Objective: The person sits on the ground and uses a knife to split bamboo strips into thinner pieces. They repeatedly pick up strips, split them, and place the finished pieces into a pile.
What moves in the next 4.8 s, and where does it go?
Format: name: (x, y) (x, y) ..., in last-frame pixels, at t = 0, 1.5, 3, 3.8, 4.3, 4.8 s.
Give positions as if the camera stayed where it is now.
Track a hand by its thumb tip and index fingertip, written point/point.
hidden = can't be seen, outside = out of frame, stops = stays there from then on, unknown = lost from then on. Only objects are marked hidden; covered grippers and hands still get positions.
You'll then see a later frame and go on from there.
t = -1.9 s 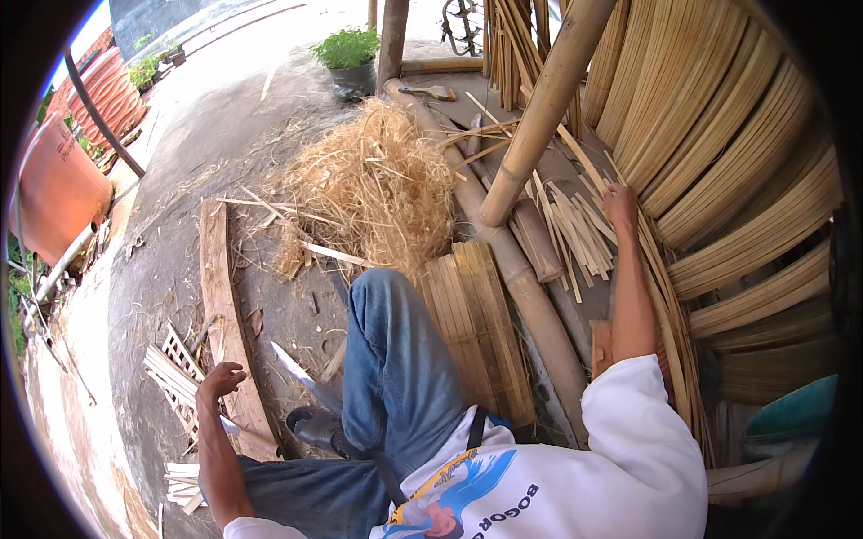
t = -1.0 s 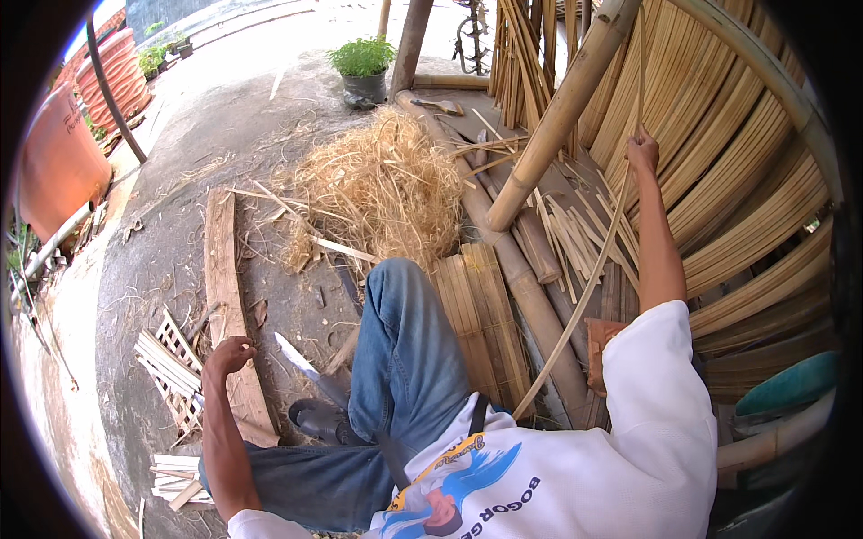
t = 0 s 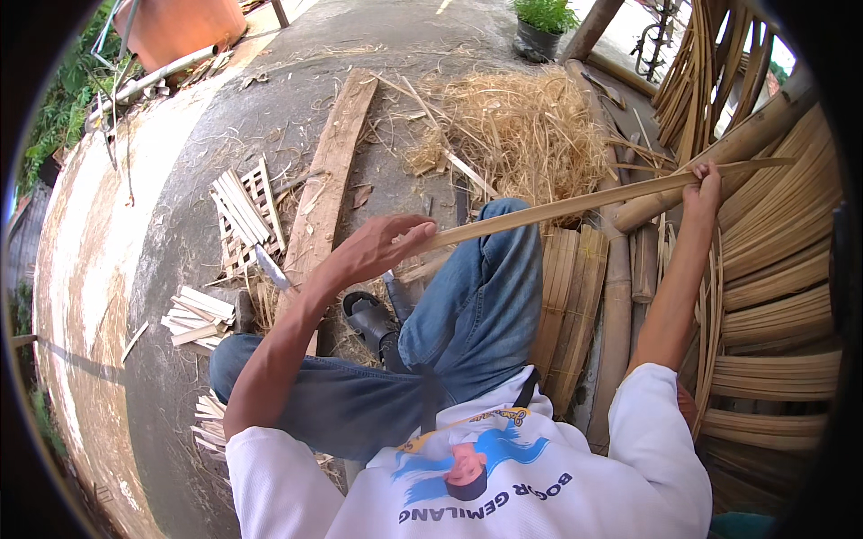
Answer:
long bamboo strip: (593, 201) (308, 290) (302, 230) (292, 227) (295, 233) (317, 237)
left hand: (428, 234)/(424, 226) (287, 386)/(273, 389) (287, 370)/(285, 378) (286, 366)/(285, 378) (285, 365)/(280, 369) (299, 361)/(293, 362)
right hand: (704, 154)/(703, 162) (344, 216)/(330, 230) (342, 247)/(342, 254) (338, 261)/(342, 268) (337, 246)/(339, 257) (315, 234)/(324, 239)

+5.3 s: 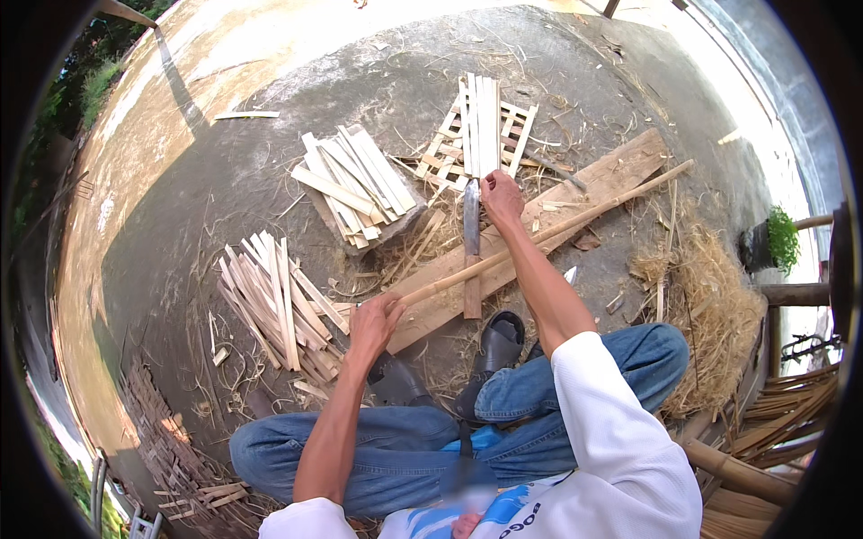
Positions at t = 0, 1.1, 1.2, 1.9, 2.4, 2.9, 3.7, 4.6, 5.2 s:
long bamboo strip: (539, 237) (518, 240) (508, 241) (503, 249) (501, 249) (504, 247) (520, 240) (522, 240) (508, 235)
short flat bamboo slat: (485, 128) (478, 126) (461, 115) (424, 272) (427, 272) (427, 270) (435, 267) (434, 266) (383, 279)
left hand: (403, 308)/(396, 299) (376, 296)/(371, 292) (364, 295)/(361, 290) (342, 298)/(342, 291) (349, 297)/(346, 292) (348, 297)/(344, 295) (352, 295)/(347, 294) (345, 295)/(341, 296) (344, 284)/(330, 264)
right hand: (483, 182)/(489, 183) (494, 174)/(496, 171) (501, 191)/(501, 188) (502, 256)/(520, 249) (503, 254)/(507, 237) (493, 250)/(494, 228) (497, 237)/(494, 248) (492, 233)/(490, 243) (436, 247)/(435, 256)

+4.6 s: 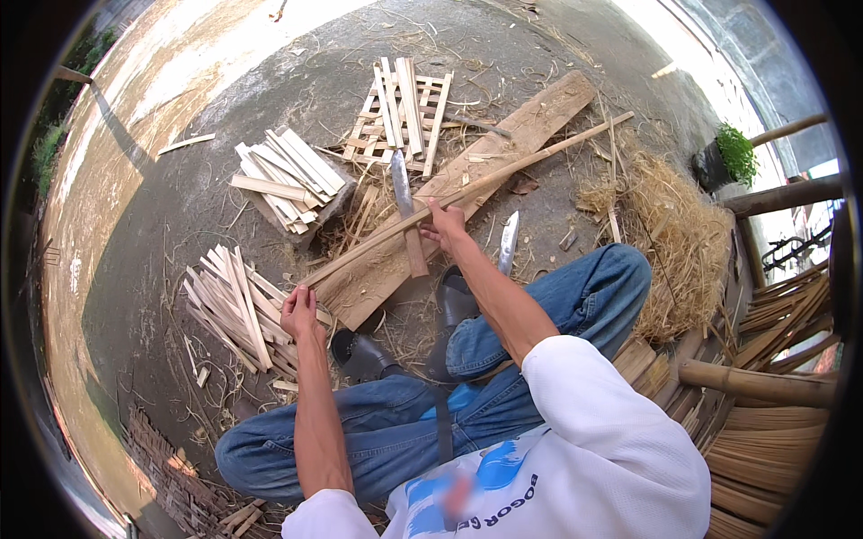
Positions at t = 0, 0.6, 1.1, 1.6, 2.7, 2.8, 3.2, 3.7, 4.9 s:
long bamboo strip: (458, 197) (441, 193) (437, 212) (456, 189) (424, 208) (424, 211) (424, 213) (433, 197) (401, 241)
short flat bamboo slat: (378, 239) (329, 259) (303, 305) (312, 285) (307, 299) (308, 301) (304, 301) (306, 296) (300, 308)
hand saw: hidden hidden hidden hidden hidden hidden hidden (652, 324) (443, 272)
left hand: (301, 286)/(298, 288) (290, 268)/(274, 251) (344, 283)/(332, 269) (337, 270)/(326, 262) (346, 275)/(331, 267) (348, 275)/(332, 267) (349, 276)/(334, 268) (345, 270)/(331, 261) (363, 274)/(351, 266)
right hand: (428, 197)/(429, 207) (373, 218)/(375, 228) (337, 261)/(337, 276) (676, 287)/(666, 265) (565, 346)/(560, 351) (566, 339)/(559, 343) (572, 330)/(563, 332) (665, 342)/(663, 341) (475, 325)/(485, 332)

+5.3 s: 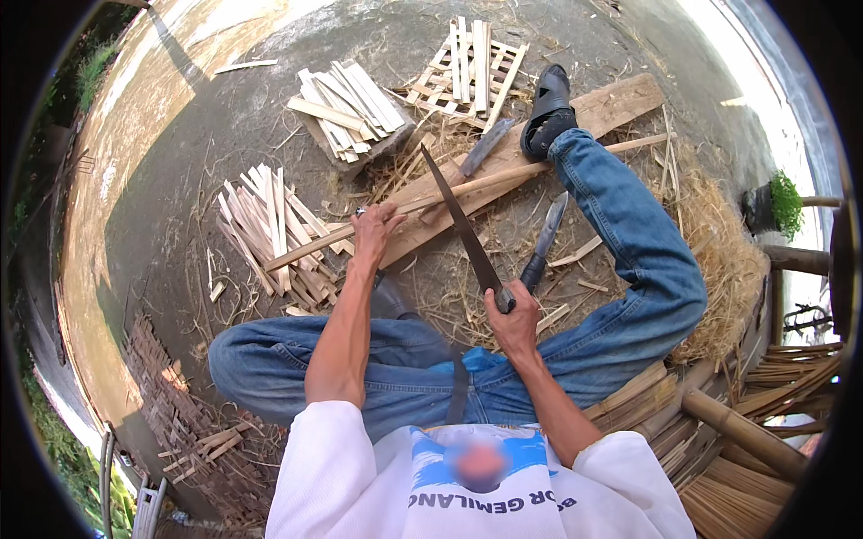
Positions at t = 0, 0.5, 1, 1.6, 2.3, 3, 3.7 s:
long bamboo strip: (456, 191) (457, 188) (456, 192) (441, 187) stops
short flat bamboo slat: (334, 236) (334, 231) (331, 238) (313, 239) (308, 218) (307, 220) (311, 225)
hand saw: (469, 236) (471, 230) (510, 210) (527, 209) (510, 274) (516, 253) (516, 253)
left hand: (404, 217)/(395, 209) (410, 211)/(402, 202) (405, 217)/(394, 207) (381, 218)/(371, 207) (376, 203)/(368, 191) (377, 206)/(368, 195) (387, 207)/(377, 197)
right hand: (491, 291)/(496, 283) (491, 287)/(495, 283) (524, 275)/(527, 271) (537, 280)/(538, 284) (521, 319)/(515, 316) (447, 260)/(448, 252) (430, 231)/(449, 223)

